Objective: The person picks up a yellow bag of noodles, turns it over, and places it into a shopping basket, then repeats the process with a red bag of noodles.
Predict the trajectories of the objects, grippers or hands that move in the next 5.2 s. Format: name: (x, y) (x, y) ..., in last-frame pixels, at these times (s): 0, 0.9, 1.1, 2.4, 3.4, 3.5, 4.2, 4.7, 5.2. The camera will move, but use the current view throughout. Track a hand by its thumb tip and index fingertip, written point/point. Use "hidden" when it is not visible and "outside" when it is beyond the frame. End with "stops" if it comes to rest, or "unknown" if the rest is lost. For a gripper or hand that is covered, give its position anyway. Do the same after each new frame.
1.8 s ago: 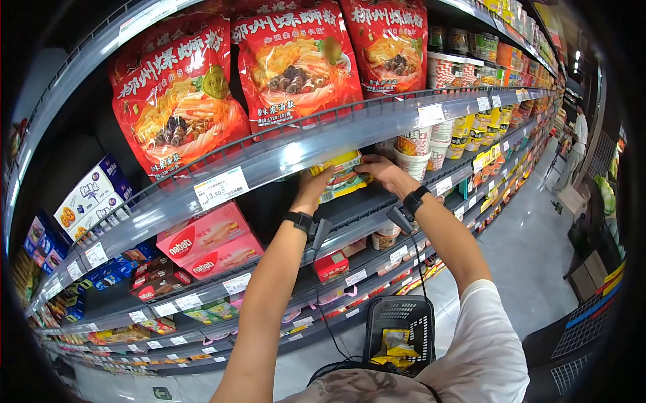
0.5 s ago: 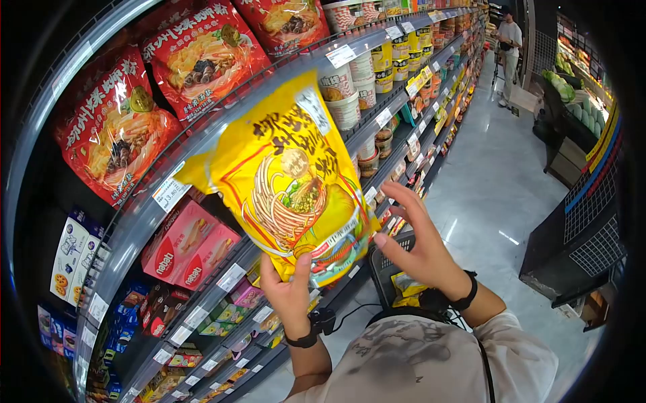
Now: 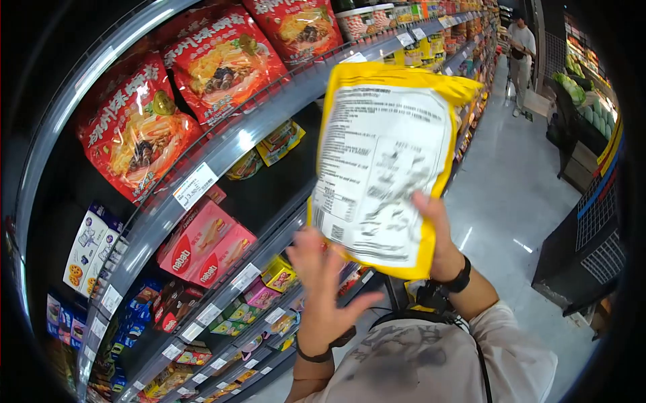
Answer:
yellow noodle bag: (384, 166) (370, 210) (378, 211) (368, 206) (417, 265) (418, 269) (425, 277) stops
left hand: (380, 289)/(325, 237) (323, 250)/(304, 217) (332, 248)/(313, 217) (386, 247)/(377, 227) (406, 267)/(407, 258) (408, 271)/(409, 263) (419, 292)/(420, 292) (412, 256)/(416, 253) (343, 178)/(335, 161)
right hand: (412, 196)/(381, 181) (413, 177)/(375, 183) (419, 178)/(382, 183) (447, 201)/(454, 164) (435, 245)/(434, 244) (436, 254)/(433, 251) (441, 278)/(439, 280) (433, 242)/(429, 242) (387, 168)/(380, 171)

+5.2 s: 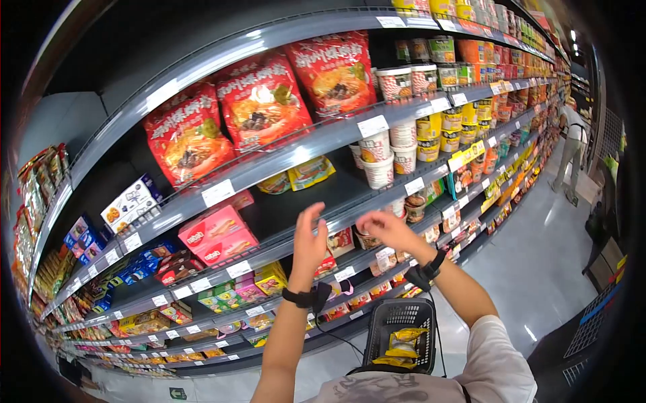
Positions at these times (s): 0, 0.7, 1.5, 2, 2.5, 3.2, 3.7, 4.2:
red noodle bag: (333, 75) (333, 75) (333, 75) (340, 68) (338, 71) (333, 70) (329, 72) (314, 59)
left hand: (323, 223)/(321, 208) (245, 134)/(223, 122) (253, 136)/(236, 123) (250, 134)/(234, 126) (323, 103)/(292, 83) (341, 99)/(319, 90) (334, 103)/(317, 91) (324, 97)/(302, 87)
right hand: (366, 226)/(361, 226) (289, 118)/(300, 96) (287, 128)/(293, 125) (323, 90)/(337, 76) (356, 90)/(377, 70) (354, 100)/(369, 80) (367, 97)/(376, 79) (370, 89)/(376, 71)

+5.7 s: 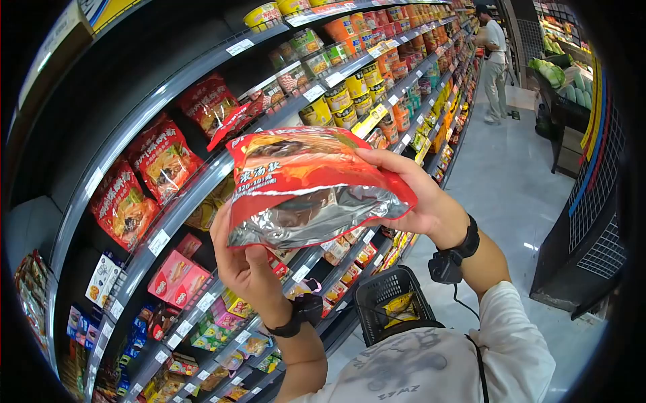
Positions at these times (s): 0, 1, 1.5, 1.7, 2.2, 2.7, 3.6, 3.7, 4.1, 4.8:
red noodle bag: (315, 184) (355, 153) (353, 146) (352, 148) (290, 167) (260, 205) (348, 220) (356, 229) (362, 258) (383, 277)
left hand: (253, 248)/(233, 211) (366, 235)/(367, 222) (380, 247)/(388, 234) (381, 255)/(391, 239) (362, 242)/(295, 211) (256, 269)/(240, 246) (333, 257)/(328, 245) (331, 254)/(327, 245) (332, 266)/(328, 262) (369, 289)/(369, 288)
right hand: (368, 151)/(340, 163) (401, 167)/(363, 168) (405, 167)/(368, 172) (408, 169)/(368, 174) (348, 206)/(335, 172) (350, 213)/(348, 171) (388, 192)/(377, 193) (388, 201)/(379, 203) (384, 237)/(381, 238) (394, 268)/(396, 267)

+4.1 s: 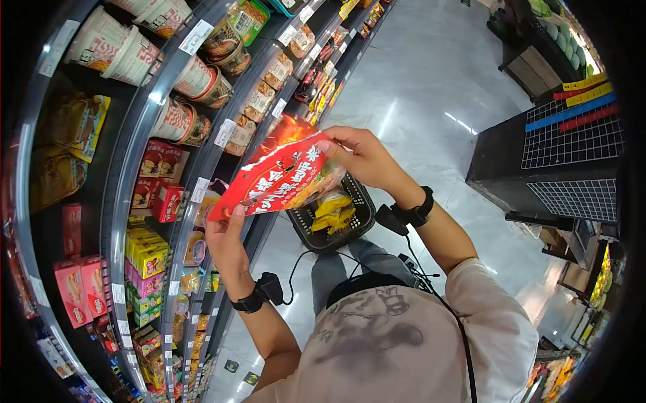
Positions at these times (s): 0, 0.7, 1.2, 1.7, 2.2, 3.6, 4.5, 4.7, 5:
red noodle bag: (283, 173) (306, 160) (315, 171) stops
left hand: (238, 208)/(230, 198) (291, 178)/(291, 176) (309, 187)/(310, 184) (273, 198)/(277, 194) (64, 192)/(52, 175) unknown
right hand: (323, 148)/(316, 146) (320, 149)/(321, 147) (331, 173)/(333, 168) (316, 164)/(317, 166) (141, 98)/(138, 86) unknown

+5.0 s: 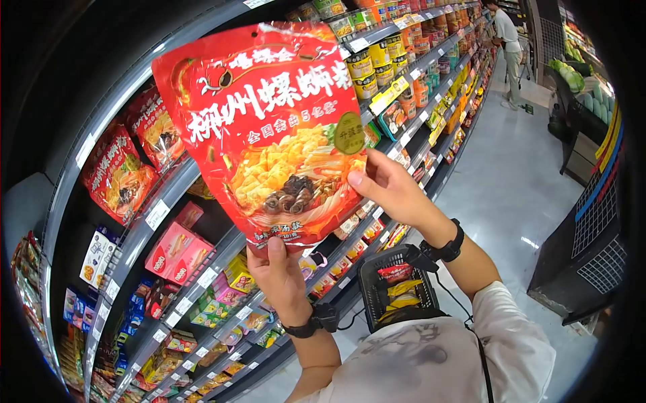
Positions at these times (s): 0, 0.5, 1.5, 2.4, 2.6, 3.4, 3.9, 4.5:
red noodle bag: (271, 136) (290, 121) (353, 136) (361, 142) (350, 162) (350, 197) (355, 202) (354, 206)
left hand: (269, 237)/(264, 223) (299, 245)/(284, 217) (372, 232)/(369, 209) (325, 239)/(270, 200) (308, 240)/(262, 197) (299, 220)/(277, 200) (303, 225)/(287, 206) (308, 226)/(298, 216)
right hand: (352, 175)/(344, 152) (386, 175)/(382, 146) (402, 195)/(386, 158) (402, 214)/(393, 177) (398, 227)/(388, 188) (402, 241)/(387, 205) (409, 243)/(391, 208) (412, 241)/(395, 210)

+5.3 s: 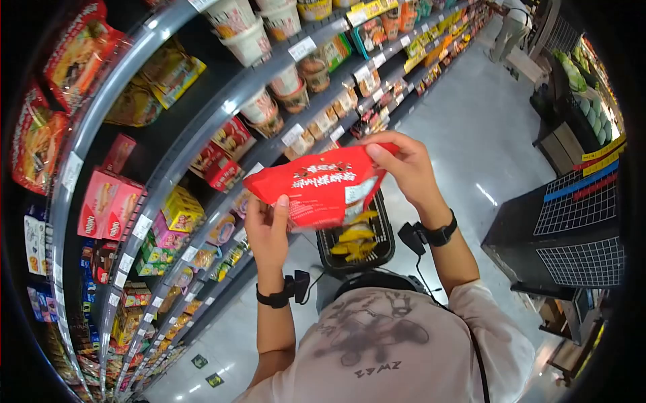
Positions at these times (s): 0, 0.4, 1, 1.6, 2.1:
red noodle bag: (323, 186) (322, 188) (348, 200) stops
left hand: (284, 199)/(278, 188) (298, 199)/(295, 192) (331, 209)/(331, 205) (335, 219)/(338, 216) (287, 185)/(294, 181)
right hand: (372, 149)/(365, 144) (345, 161)/(343, 158) (359, 188)/(358, 188) (367, 198)/(367, 199) (357, 161)/(356, 162)

